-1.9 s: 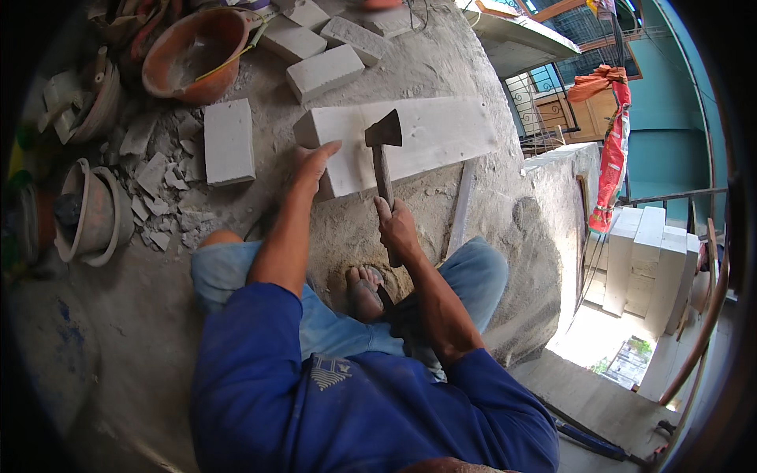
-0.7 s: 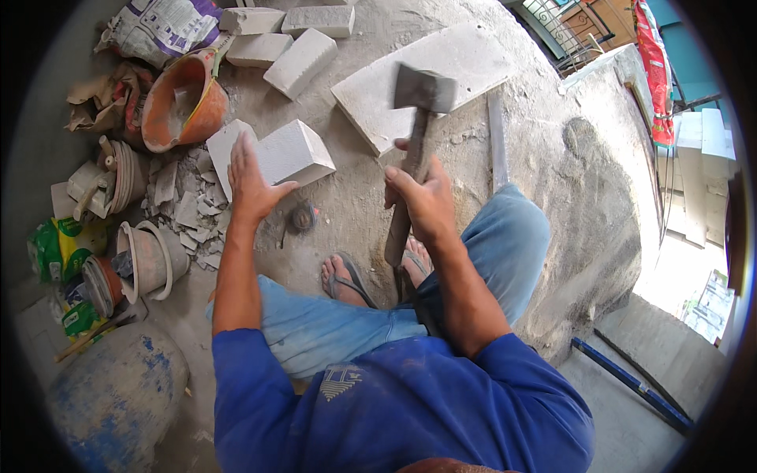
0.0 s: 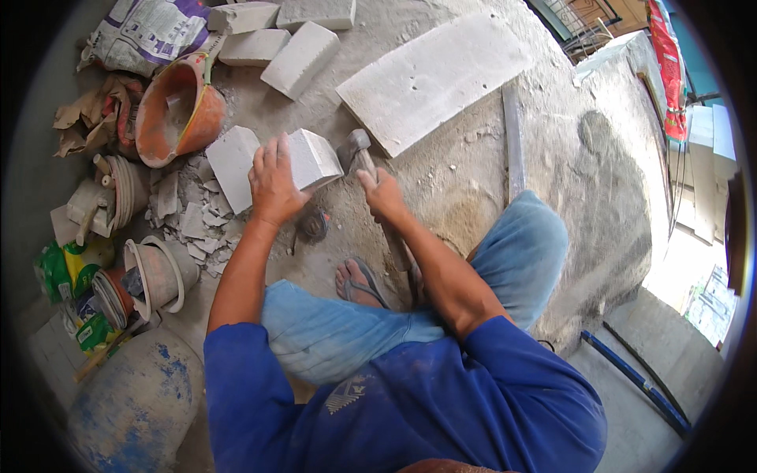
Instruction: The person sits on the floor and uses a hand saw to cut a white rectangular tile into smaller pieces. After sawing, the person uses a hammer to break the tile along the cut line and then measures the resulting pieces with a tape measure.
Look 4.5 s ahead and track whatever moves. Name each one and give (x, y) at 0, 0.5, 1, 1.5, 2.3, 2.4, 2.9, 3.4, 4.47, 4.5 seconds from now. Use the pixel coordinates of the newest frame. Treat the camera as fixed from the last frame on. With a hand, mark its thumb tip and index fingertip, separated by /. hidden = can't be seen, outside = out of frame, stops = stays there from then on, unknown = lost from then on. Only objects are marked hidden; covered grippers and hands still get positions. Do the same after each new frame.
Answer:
hatchet with wooden handle: (368, 168) (363, 169) (356, 170) (361, 165) (352, 161) (362, 163) (366, 157) (370, 151) (365, 186) (367, 186)
right hand: (357, 170)/(368, 177) (354, 168)/(363, 176) (353, 168)/(363, 175) (355, 164)/(363, 174) (347, 161)/(358, 168) (355, 162)/(364, 173) (361, 161)/(366, 169) (361, 152)/(368, 165) (361, 190)/(374, 196) (362, 190)/(373, 196)

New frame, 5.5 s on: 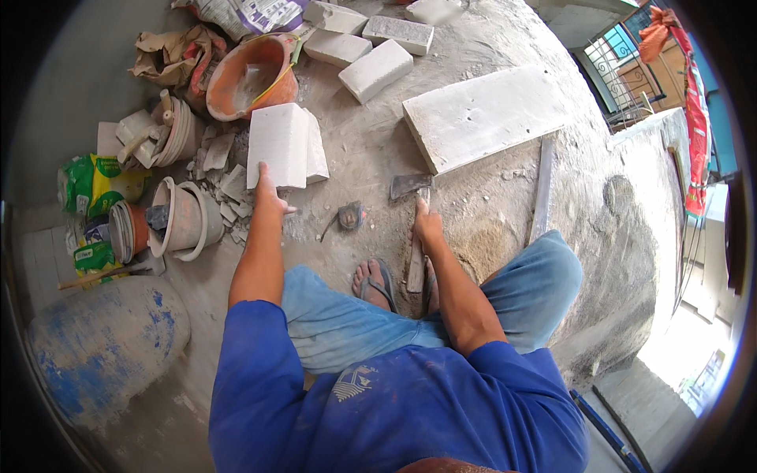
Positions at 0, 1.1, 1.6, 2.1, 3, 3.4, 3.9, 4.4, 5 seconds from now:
tape measure: (350, 216) (350, 216) (350, 216) (353, 209) (399, 164) (410, 168) (402, 173) (380, 158) (396, 118)
left hand: (259, 158)/(266, 177) (267, 151)/(280, 158) (276, 147)/(285, 158) (280, 140)/(287, 146) (385, 155)/(397, 136) (395, 162)/(403, 139) (411, 170)/(404, 160) (333, 174)/(334, 179) (282, 187)/(284, 191)
right hand: (417, 200)/(417, 216) (294, 175)/(308, 157) (351, 202)/(360, 180) (353, 225)/(362, 192) (416, 153)/(411, 140) (409, 169)/(410, 153) (418, 184)/(402, 157) (394, 156)/(385, 154) (406, 119)/(386, 120)

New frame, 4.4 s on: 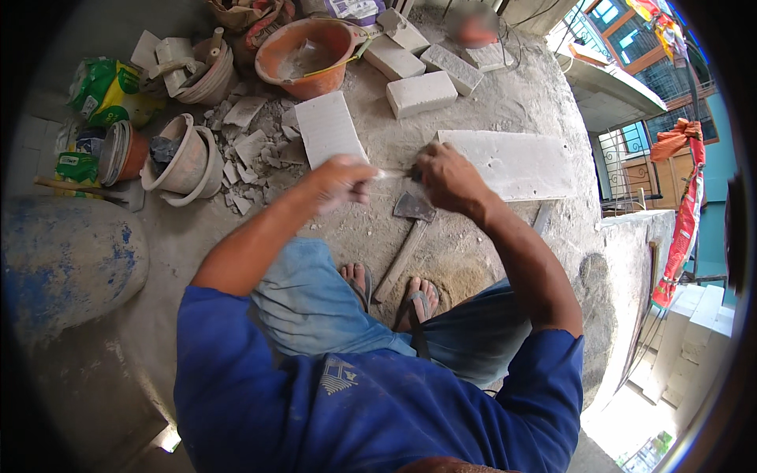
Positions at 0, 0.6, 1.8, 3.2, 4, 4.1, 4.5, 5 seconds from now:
tape measure: (422, 173) (440, 144) (435, 137) stops
left hand: (374, 170)/(372, 176) (308, 165)/(308, 170) (311, 164)/(307, 173) (314, 171)/(309, 178) unknown
right hand: (430, 176)/(423, 171) (446, 148)/(428, 142) (441, 142)/(425, 136) stops

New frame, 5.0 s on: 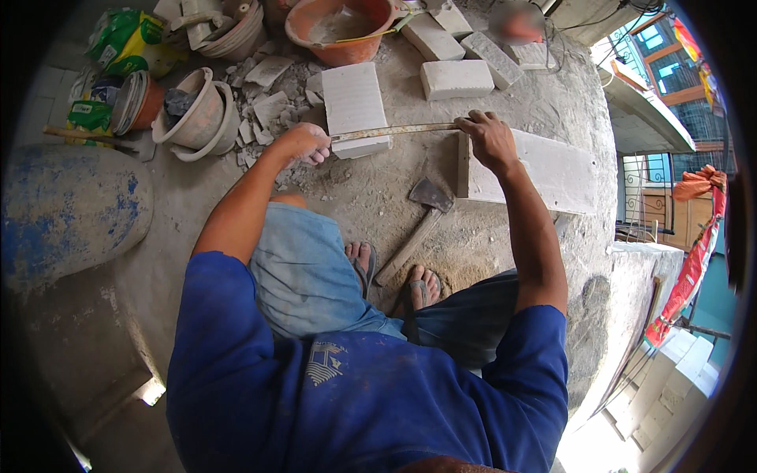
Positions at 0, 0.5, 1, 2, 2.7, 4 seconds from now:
small white cut block: (356, 108) (356, 108) (356, 108) (356, 108) (356, 108) (376, 100)
tape measure: (466, 124) (467, 123) (467, 123) (467, 125) (390, 218) hidden
left hand: (329, 141)/(329, 147) (334, 142)/(329, 150) (334, 143)/(328, 149) (335, 140)/(328, 145) (327, 94)/(314, 103) (366, 123)/(351, 97)
right hand: (476, 131)/(460, 122) (475, 129)/(461, 121) (476, 130)/(461, 122) (475, 131)/(461, 122) (397, 228)/(392, 225) (388, 133)/(384, 132)

